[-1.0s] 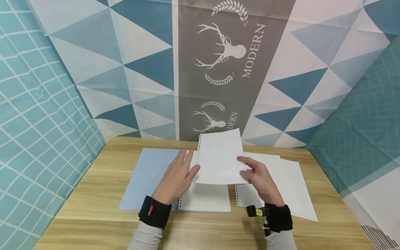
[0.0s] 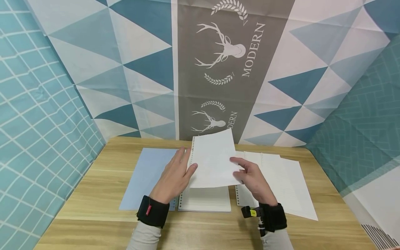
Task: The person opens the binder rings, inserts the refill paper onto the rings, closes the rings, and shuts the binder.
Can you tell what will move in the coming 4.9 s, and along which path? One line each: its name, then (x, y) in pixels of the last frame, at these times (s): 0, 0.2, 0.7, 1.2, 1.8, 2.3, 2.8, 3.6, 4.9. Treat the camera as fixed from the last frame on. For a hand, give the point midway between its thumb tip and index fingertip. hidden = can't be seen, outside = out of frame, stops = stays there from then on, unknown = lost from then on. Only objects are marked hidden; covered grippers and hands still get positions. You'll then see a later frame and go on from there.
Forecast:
white hole-punched refill sheet: (213, 159) (212, 160) (209, 163) (207, 166) (206, 167) stops
right hand: (229, 167) (228, 168) (224, 170) (221, 171) (220, 172) (218, 172) (216, 173) stops

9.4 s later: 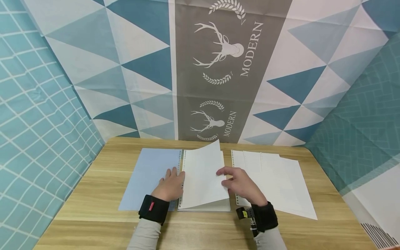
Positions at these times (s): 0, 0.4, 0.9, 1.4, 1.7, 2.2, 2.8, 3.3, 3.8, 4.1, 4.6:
right hand: (216, 180) (219, 183) (219, 187) (219, 192) (220, 192) (219, 186) (214, 187) stops

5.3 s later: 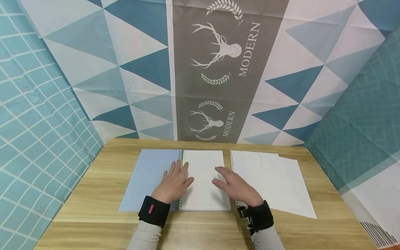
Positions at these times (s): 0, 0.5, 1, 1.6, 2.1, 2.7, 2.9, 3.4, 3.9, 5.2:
left hand: (186, 172) (193, 166) (199, 168) (213, 174) (223, 184) (232, 193) (235, 196) (242, 209) (244, 216) (240, 222)
right hand: (211, 174) (211, 167) (216, 164) (240, 158) (259, 160) (280, 165) (286, 167) (305, 187) (303, 196) (301, 201)

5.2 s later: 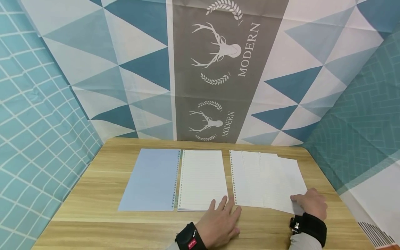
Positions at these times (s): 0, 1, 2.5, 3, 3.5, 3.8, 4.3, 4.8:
white hole-punched refill sheet: (282, 184) (283, 183) (282, 174) (282, 171) (279, 168) (277, 166) (272, 163) (268, 161)
right hand: (300, 201) (309, 201) (305, 190) (305, 186) (303, 183) (300, 181) (295, 178) (290, 175)

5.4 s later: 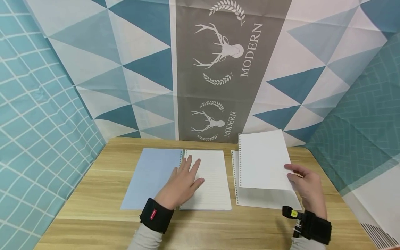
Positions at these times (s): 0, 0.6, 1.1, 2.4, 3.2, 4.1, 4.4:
white hole-punched refill sheet: (264, 160) (259, 159) (254, 160) (239, 159) (230, 162) (230, 180) (228, 181)
right hand: (286, 172) (280, 169) (274, 168) (259, 165) (247, 164) (241, 175) (241, 179)

